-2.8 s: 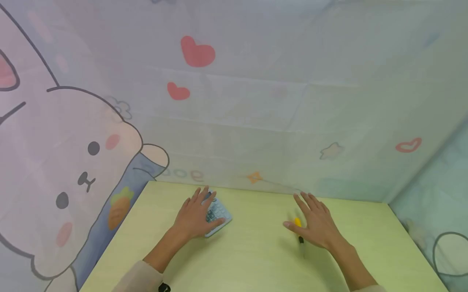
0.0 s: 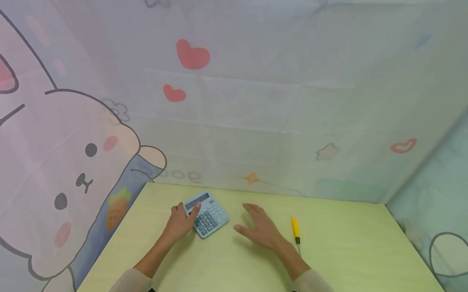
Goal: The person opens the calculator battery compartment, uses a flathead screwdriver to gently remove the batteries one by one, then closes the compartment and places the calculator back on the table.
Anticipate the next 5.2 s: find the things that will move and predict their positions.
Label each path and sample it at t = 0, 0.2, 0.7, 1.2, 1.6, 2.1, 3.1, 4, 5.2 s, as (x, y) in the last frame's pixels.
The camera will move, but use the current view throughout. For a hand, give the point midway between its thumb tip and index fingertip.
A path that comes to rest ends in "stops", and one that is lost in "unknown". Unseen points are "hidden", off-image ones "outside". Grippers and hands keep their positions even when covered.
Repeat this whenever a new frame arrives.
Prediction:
light blue calculator: (208, 215) (208, 215) (208, 215) (208, 215) (207, 215) (207, 215) (208, 217) (220, 211) (238, 204)
left hand: (190, 200) (191, 201) (191, 201) (191, 202) (192, 202) (191, 202) (191, 200) (202, 193) (224, 190)
right hand: (238, 210) (234, 210) (228, 212) (222, 212) (223, 211) (224, 212) (225, 215) (235, 211) (251, 198)

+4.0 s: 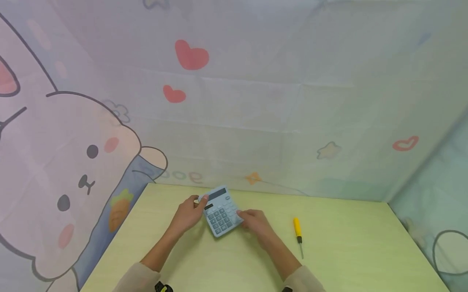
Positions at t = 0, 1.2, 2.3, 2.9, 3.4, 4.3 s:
light blue calculator: (221, 211) (239, 203) (242, 202) (243, 204) (247, 203) (242, 205)
left hand: (203, 193) (225, 190) (224, 191) (226, 195) (230, 197) (225, 199)
right hand: (236, 211) (252, 198) (257, 197) (259, 196) (261, 195) (255, 198)

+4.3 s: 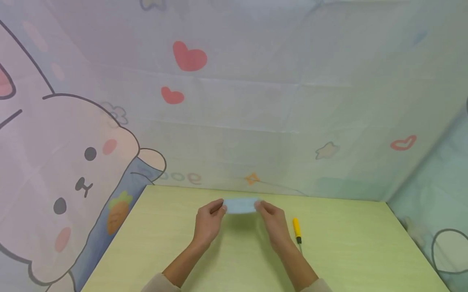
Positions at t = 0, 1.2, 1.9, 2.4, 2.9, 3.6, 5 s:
light blue calculator: (241, 206) (246, 214) (249, 220) (250, 223) (251, 227) stops
left hand: (224, 200) (229, 208) (232, 213) (233, 216) (235, 220) stops
right hand: (254, 199) (259, 209) (262, 215) (262, 218) (263, 221) stops

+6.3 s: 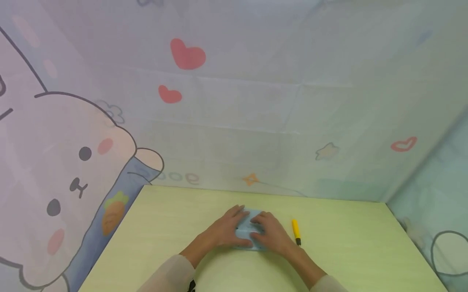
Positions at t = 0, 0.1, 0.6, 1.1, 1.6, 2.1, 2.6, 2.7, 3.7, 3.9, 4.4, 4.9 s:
light blue battery cover: (248, 230) (248, 230) (248, 230) (247, 231) (247, 230) (247, 230) (247, 230) (247, 229) (248, 229) (248, 229) (253, 226) (256, 225)

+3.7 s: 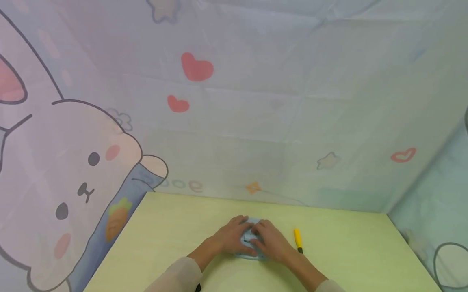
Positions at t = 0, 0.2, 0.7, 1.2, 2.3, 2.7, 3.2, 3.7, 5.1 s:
light blue battery cover: (250, 236) (250, 236) (256, 234) (259, 233) (269, 231) (271, 230) (274, 233) (276, 235) (277, 239)
right hand: (248, 231) (249, 231) (254, 229) (257, 228) (265, 225) (267, 225) (271, 228) (273, 230) (273, 233)

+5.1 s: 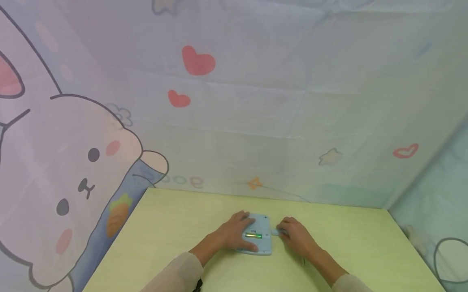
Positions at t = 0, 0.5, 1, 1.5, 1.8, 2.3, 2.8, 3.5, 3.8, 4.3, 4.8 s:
right hand: (274, 226) (274, 226) (275, 227) (275, 226) (277, 226) (278, 224) (283, 221) (291, 222) stops

